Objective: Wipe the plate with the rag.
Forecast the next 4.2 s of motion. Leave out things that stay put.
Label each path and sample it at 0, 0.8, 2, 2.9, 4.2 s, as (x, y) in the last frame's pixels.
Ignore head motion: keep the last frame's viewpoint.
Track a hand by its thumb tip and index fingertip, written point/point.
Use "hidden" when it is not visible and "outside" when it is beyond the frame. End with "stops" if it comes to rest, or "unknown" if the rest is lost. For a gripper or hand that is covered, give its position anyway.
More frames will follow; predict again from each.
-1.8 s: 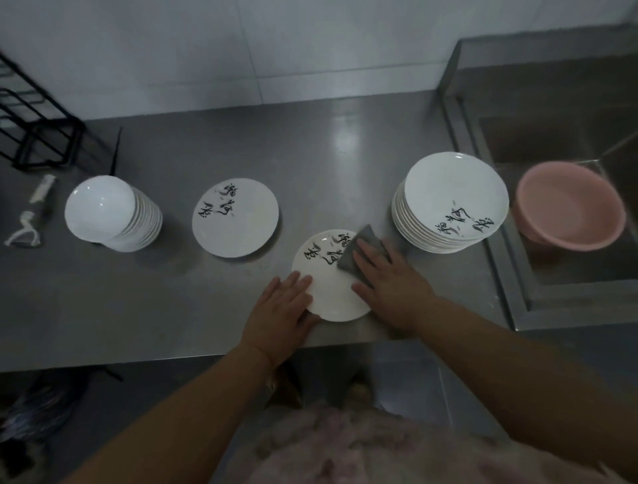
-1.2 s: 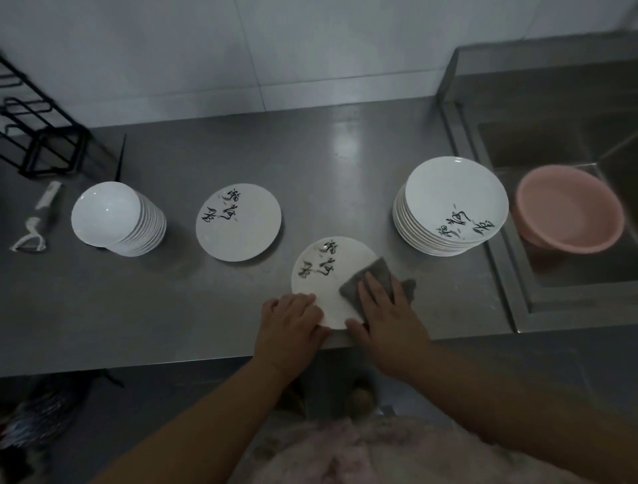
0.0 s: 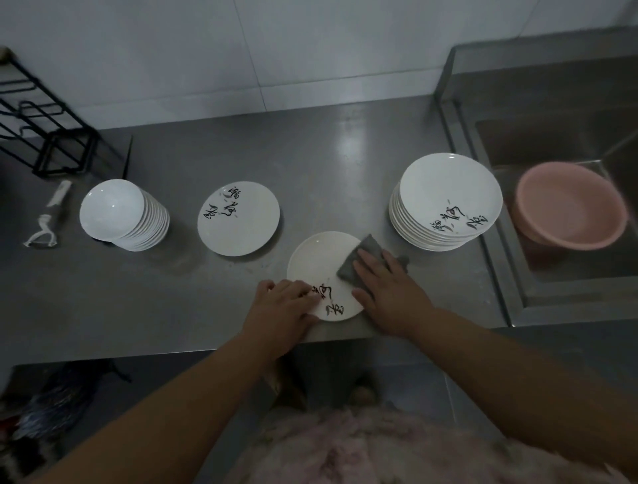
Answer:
white plate with black calligraphy: (332, 276) (330, 272) (332, 201) (253, 87) (189, 61)
gray rag: (368, 261) (360, 312) (416, 198) (239, 117) (264, 51)
left hand: (316, 317)/(317, 297) (334, 316)/(314, 290) (274, 193)/(263, 181) (196, 119)/(200, 65) (117, 87)/(131, 28)
right hand: (352, 288)/(359, 263) (355, 314)/(362, 317) (380, 192)/(398, 186) (195, 223)/(224, 91) (248, 53)/outside

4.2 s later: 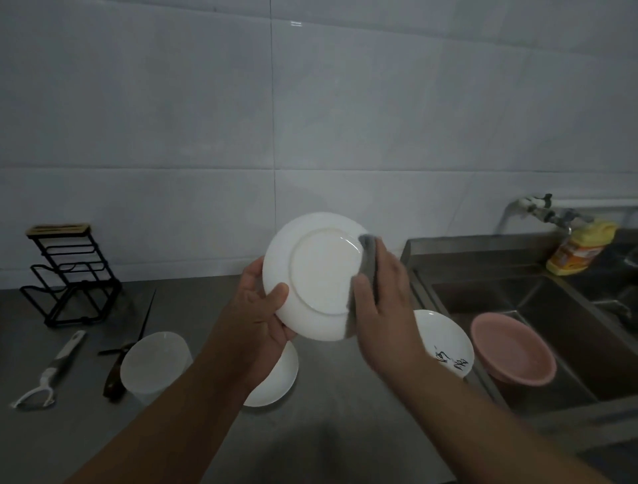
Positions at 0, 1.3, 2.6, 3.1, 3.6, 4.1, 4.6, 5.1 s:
white plate with black calligraphy: (324, 276) (344, 287) (341, 275) (382, 294) (435, 334) (450, 336) (437, 345) (432, 344)
gray rag: (366, 274) (371, 262) (371, 285) (414, 292) (499, 360) (506, 358) (477, 339) (471, 338)
left hand: (290, 290)/(284, 255) (311, 278)/(316, 260) (326, 287)/(323, 267) (365, 303)/(364, 284) (406, 316)/(407, 317) (419, 321)/(429, 332) (417, 344)/(402, 331) (411, 343)/(395, 329)
right hand: (359, 276)/(374, 237) (375, 258)/(366, 229) (355, 295)/(382, 269) (413, 303)/(413, 279) (480, 322)/(476, 343) (489, 333)/(492, 339) (476, 348)/(465, 332) (469, 346)/(460, 326)

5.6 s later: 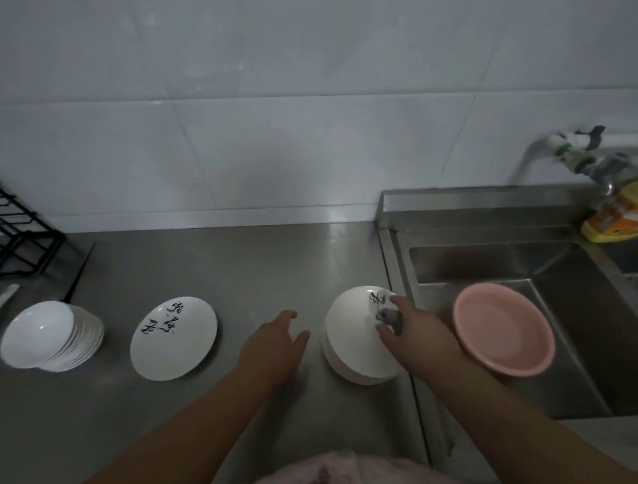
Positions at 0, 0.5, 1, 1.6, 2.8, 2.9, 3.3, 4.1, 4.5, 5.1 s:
white plate with black calligraphy: (173, 338) (185, 338) (193, 343) (264, 403) (268, 403) (267, 403) (269, 403) (270, 402) (269, 400) (266, 390)
gray rag: (391, 319) (248, 338) (219, 354) (294, 420) (271, 392) (270, 387) (272, 382) (294, 401) (291, 413) (291, 399)
left hand: (306, 328)/(294, 310) (151, 356)/(136, 338) (143, 354)/(141, 339) (207, 421)/(208, 389) (222, 439)/(219, 390) (224, 438)/(219, 389) (225, 440)/(220, 388) (225, 436)/(219, 387) (227, 442)/(222, 390) (228, 442)/(226, 418)
right hand: (378, 324)/(389, 293) (229, 346)/(252, 318) (197, 354)/(220, 338) (274, 416)/(295, 405) (238, 437)/(262, 378) (229, 429)/(256, 374) (238, 431)/(258, 377) (263, 444)/(286, 398) (257, 449)/(284, 406) (255, 427)/(283, 387)

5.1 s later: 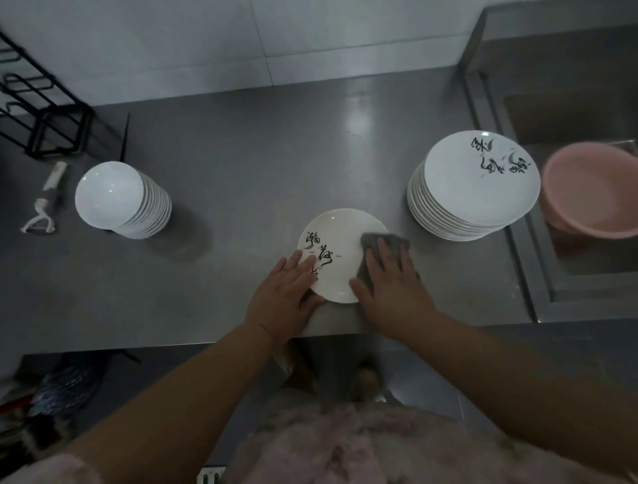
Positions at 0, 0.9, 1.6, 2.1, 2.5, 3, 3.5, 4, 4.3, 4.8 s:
white plate with black calligraphy: (344, 255) (342, 254) (344, 261) (344, 259) (345, 261) (348, 262) (365, 186) (326, 161) (300, 134) (227, 70)
gray rag: (384, 254) (379, 255) (375, 268) (372, 290) (391, 271) (388, 271) (420, 204) (459, 140) (359, 49) (247, 61)
left hand: (322, 295)/(312, 277) (326, 299)/(327, 289) (337, 307)/(327, 284) (338, 306)/(330, 286) (334, 281)/(316, 250) (323, 266)/(296, 258) (270, 164)/(289, 188) (262, 159)/(255, 122) (228, 126)/(228, 79) (153, 65)/(161, 2)
right hand: (353, 278)/(370, 247) (358, 280)/(367, 258) (366, 294)/(370, 268) (370, 315)/(365, 294) (385, 258)/(402, 275) (382, 266)/(393, 264) (465, 162)/(434, 188) (442, 113)/(446, 96) (353, 94)/(366, 15) (214, 172)/(231, 17)

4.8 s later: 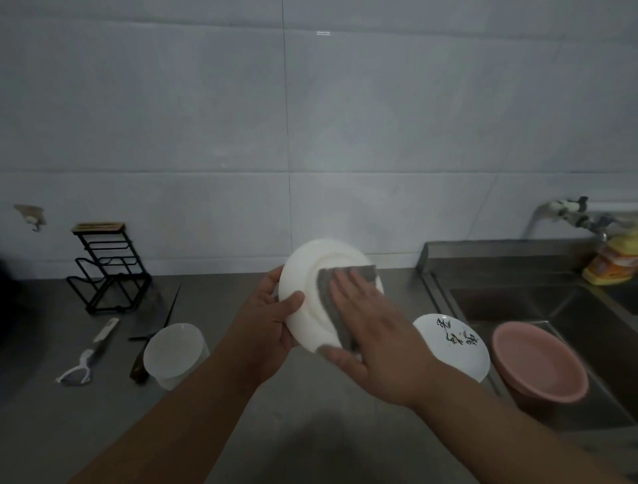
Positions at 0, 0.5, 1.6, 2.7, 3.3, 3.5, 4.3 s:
white plate with black calligraphy: (330, 296) (314, 313) (330, 306) (328, 308) (323, 294) (328, 299) (343, 299)
gray rag: (344, 296) (352, 309) (370, 279) (364, 289) (355, 325) (375, 281) (361, 319)
left hand: (304, 295)/(301, 267) (288, 310)/(293, 281) (291, 291)/(306, 274) (297, 307)/(306, 283) (313, 314)/(305, 282) (300, 293)/(307, 276) (320, 313)/(319, 291)
right hand: (325, 343)/(336, 278) (345, 321)/(361, 276) (370, 281)/(358, 251) (369, 290)/(365, 258) (348, 317)/(371, 285) (374, 289)/(364, 259) (343, 338)/(366, 299)

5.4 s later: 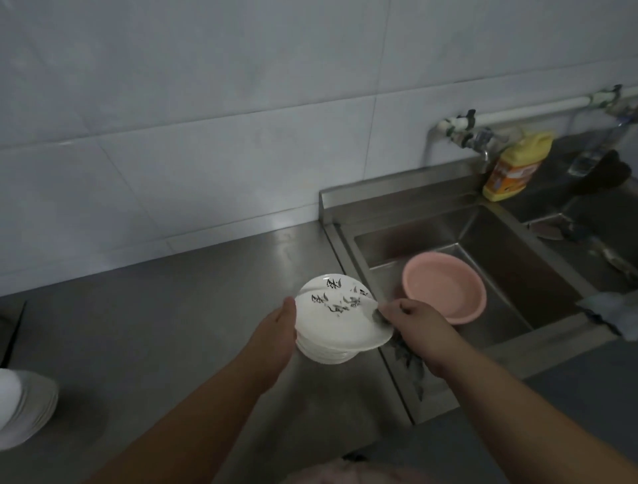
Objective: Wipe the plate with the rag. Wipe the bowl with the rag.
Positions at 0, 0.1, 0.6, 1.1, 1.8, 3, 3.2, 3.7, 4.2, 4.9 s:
white plate with black calligraphy: (343, 319) (343, 313) (339, 311) (338, 310) (327, 311) stops
gray rag: (402, 346) (399, 321) (381, 302) (377, 301) (319, 298) (24, 402) (20, 404) (8, 408) (143, 412) (126, 405)
small white bowl: (5, 397) (5, 397) (5, 397) (5, 397) (5, 397) (8, 401) (8, 402) (2, 405) (125, 411) (144, 424)
left hand: (292, 303)/(306, 318) (303, 306)/(310, 310) (307, 314)/(295, 302) (305, 314)/(290, 303) (241, 336)/(230, 326) outside outside outside (78, 433)/(71, 410) (111, 443)/(115, 417)
right hand: (380, 303)/(379, 322) (382, 311)/(385, 310) (377, 314)/(368, 298) (374, 309)/(366, 292) (310, 302)/(311, 280) outside/(16, 376) outside/(11, 377) outside (123, 416)/(141, 385) (113, 419)/(141, 377)

